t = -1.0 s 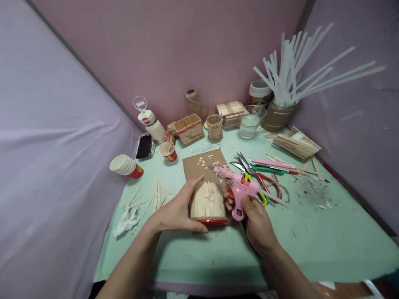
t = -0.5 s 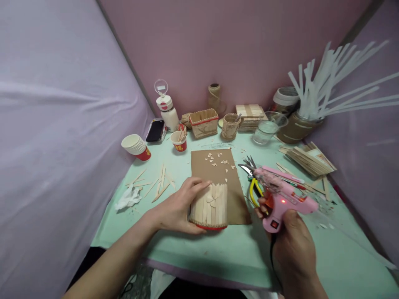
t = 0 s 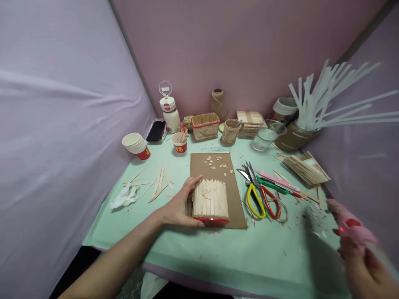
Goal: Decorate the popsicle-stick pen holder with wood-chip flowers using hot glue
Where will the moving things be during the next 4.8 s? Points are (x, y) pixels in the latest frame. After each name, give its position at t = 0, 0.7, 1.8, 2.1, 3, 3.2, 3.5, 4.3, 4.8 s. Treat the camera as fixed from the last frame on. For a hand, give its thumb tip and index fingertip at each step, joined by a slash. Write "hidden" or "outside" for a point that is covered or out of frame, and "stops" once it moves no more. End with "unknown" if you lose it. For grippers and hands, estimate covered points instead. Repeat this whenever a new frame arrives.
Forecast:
pink hot glue gun: (355, 233) (320, 228) stops
small wood-chip petal: hidden hidden hidden hidden (229, 162) (229, 161) (226, 162) (222, 163) (219, 165)
left hand: (202, 229)/(202, 177) (200, 226)/(201, 176) (205, 158)/(207, 158) (204, 160)/(207, 159) (218, 156)/(219, 158) (218, 156)/(218, 159) (214, 160)/(215, 162) (214, 160)/(213, 162) (217, 164)/(215, 164)

